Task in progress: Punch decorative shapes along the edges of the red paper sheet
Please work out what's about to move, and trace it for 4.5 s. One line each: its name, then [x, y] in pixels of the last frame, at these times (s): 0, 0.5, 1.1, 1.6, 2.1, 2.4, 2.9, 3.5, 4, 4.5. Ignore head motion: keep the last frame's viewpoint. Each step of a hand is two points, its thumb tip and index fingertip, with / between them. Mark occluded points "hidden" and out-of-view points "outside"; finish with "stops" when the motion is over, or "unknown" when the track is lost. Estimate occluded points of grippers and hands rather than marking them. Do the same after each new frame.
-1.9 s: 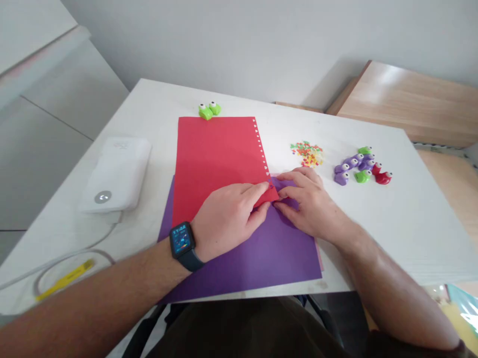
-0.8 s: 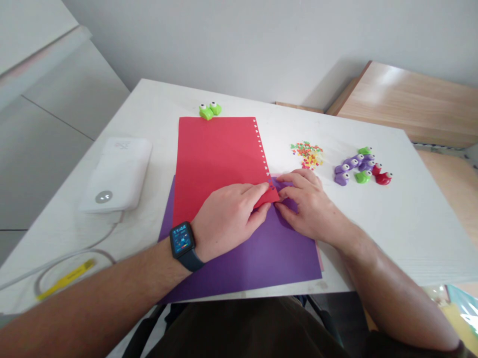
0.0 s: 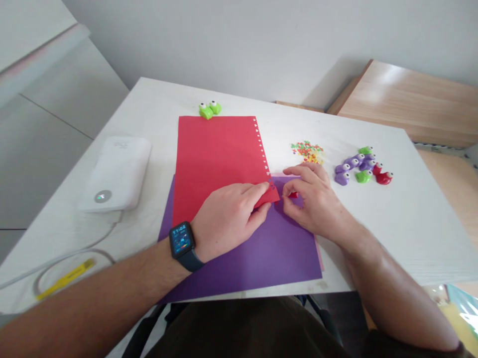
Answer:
right hand: [286, 196]/[285, 199] [278, 203]/[277, 205] stops

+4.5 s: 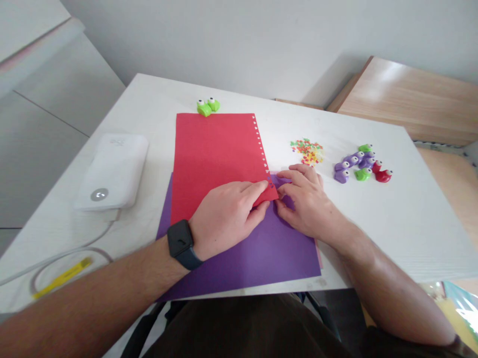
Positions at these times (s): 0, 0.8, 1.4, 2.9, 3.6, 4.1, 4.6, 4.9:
red craft punch: hidden hidden [294, 192] [294, 192] [307, 175] [361, 169] [353, 179] hidden
left hand: [265, 201]/[267, 188] [265, 202]/[267, 188] [266, 202]/[267, 188] [265, 203]/[267, 190] [265, 203]/[267, 190] [266, 203]/[267, 191] [266, 204]/[267, 194] [269, 206]/[265, 200]
right hand: [279, 201]/[278, 202] [278, 200]/[278, 201] [286, 189]/[285, 192] [305, 165]/[299, 164] [306, 178]/[304, 175] [354, 169]/[358, 171] [364, 155]/[362, 156] [283, 155]/[284, 147]

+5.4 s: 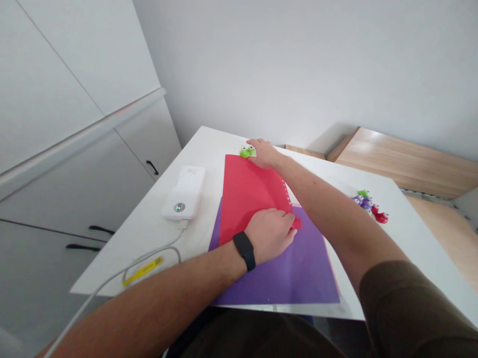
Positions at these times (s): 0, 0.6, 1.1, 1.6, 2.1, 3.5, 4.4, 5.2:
green craft punch: [252, 151] [249, 151] [238, 151] [221, 159] [272, 179] [310, 222] stops
green craft punch: [244, 153] [244, 153] [230, 153] [213, 164] stops
right hand: [251, 158]/[247, 143] [247, 156]/[246, 147] [235, 155]/[235, 151] [219, 161]/[214, 157] [269, 185]/[265, 178] [312, 230]/[304, 218] [309, 231]/[305, 223] [307, 230]/[303, 221]

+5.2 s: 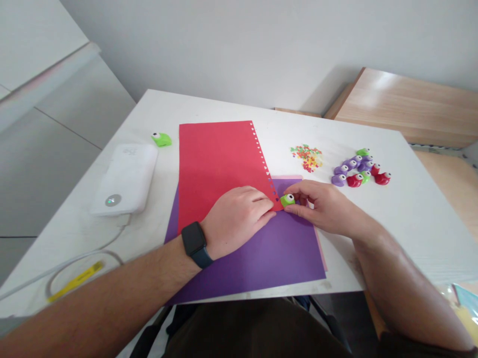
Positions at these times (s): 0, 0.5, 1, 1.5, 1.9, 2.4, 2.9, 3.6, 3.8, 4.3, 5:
green craft punch: [288, 200] [287, 202] [287, 203] [286, 202] [287, 201] [286, 202] [286, 200] [282, 207] stops
right hand: [288, 208]/[283, 198] [287, 209]/[284, 202] [288, 209]/[285, 203] [288, 209]/[284, 202] [287, 207]/[285, 202] [288, 206]/[285, 202] [288, 206]/[286, 201] [285, 214]/[279, 206] stops

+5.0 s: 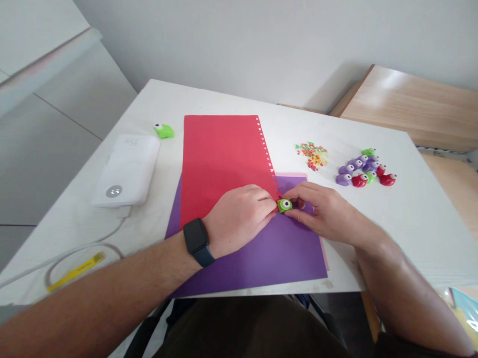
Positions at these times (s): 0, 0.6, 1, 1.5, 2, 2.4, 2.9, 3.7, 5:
green craft punch: [285, 205] [285, 204] [285, 205] [285, 205] [289, 205] [291, 205] [290, 205] [293, 201] [300, 187]
left hand: [277, 212]/[273, 212] [276, 211]/[274, 212] [279, 213]/[275, 211] [281, 212]/[283, 202] [289, 218]/[292, 204] [289, 216]/[292, 204] [288, 216]/[290, 205] [275, 213]/[275, 201] [272, 201]/[273, 198]
right hand: [290, 213]/[282, 205] [290, 211]/[282, 204] [294, 210]/[288, 197] [297, 212]/[285, 211] [295, 214]/[289, 221] [293, 214]/[291, 224] [292, 215]/[289, 223] [297, 207]/[291, 201] [291, 206]/[287, 199]

